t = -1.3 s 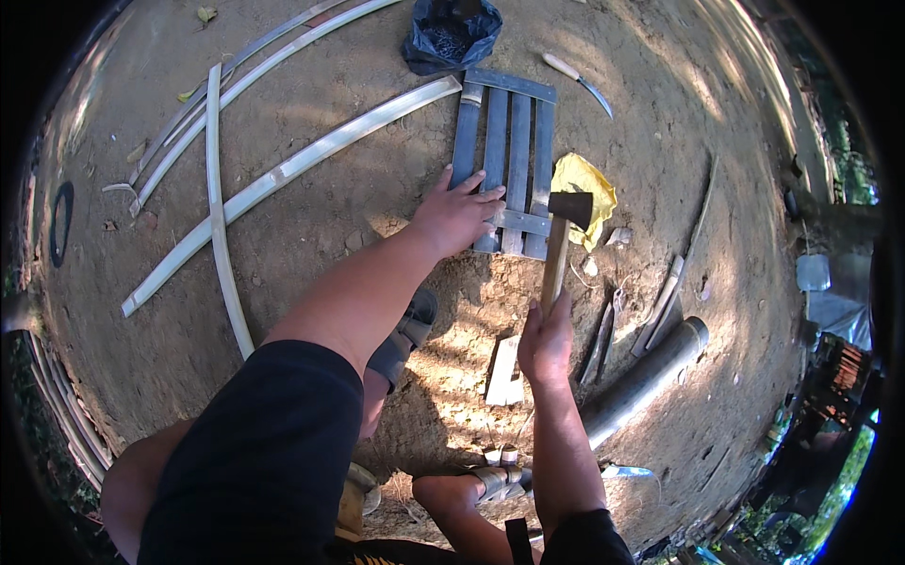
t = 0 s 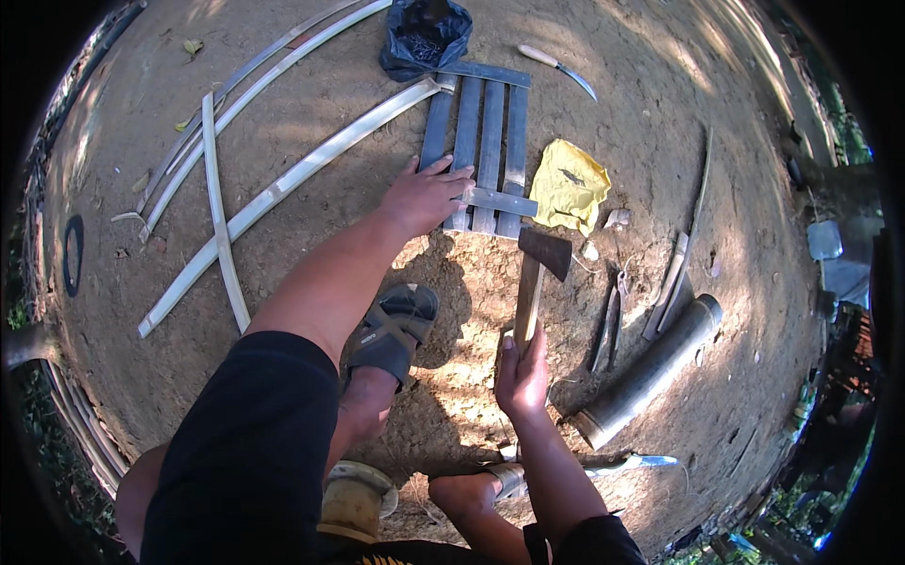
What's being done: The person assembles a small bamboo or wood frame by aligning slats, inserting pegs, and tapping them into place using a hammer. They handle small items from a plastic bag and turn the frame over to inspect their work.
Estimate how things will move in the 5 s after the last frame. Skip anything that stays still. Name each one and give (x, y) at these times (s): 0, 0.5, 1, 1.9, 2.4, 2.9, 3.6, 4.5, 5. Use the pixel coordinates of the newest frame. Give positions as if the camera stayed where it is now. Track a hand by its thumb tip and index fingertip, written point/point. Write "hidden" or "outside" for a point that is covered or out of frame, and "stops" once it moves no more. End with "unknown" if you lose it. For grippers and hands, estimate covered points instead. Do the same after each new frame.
wooden-handled hatchet: (534, 280) (504, 228) (550, 280) (521, 311) (514, 320) (518, 327) (507, 291) (583, 290) (501, 222)
left hand: (459, 204)/(467, 183) (459, 205)/(467, 185) (446, 196)/(455, 172) (429, 194)/(441, 158) (407, 198)/(407, 189) (412, 195)/(412, 182) (453, 217)/(452, 167) (457, 255)/(458, 172) unknown
right hand: (513, 341)/(534, 317) (509, 286)/(530, 254) (527, 343)/(551, 316) (503, 367)/(521, 344) (497, 374)/(519, 353) (500, 380)/(516, 359) (495, 351)/(519, 324) (508, 286)/(524, 263) (503, 278)/(517, 263)

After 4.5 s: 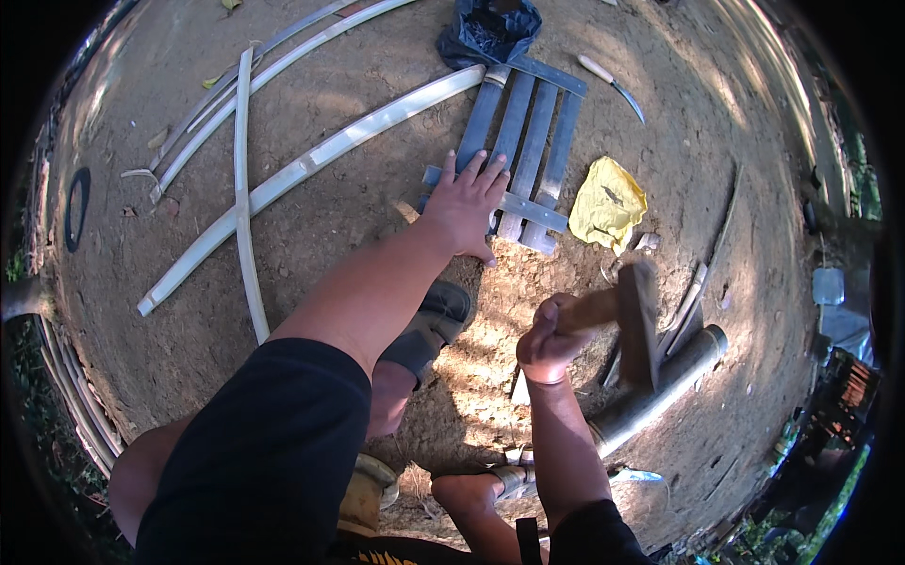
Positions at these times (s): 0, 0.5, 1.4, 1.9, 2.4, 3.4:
wooden-handled hatchet: (611, 311) (536, 232) (570, 308) (559, 315) (613, 344) (787, 556)
dark slatted bamboo frame: (515, 153) (515, 152) (515, 152) (507, 144) (567, 163) hidden
right hand: (540, 298)/(558, 277) (532, 287)/(547, 274) (544, 354)/(558, 349) (546, 364)/(553, 362) (584, 389)/(586, 391) outside/(757, 545)

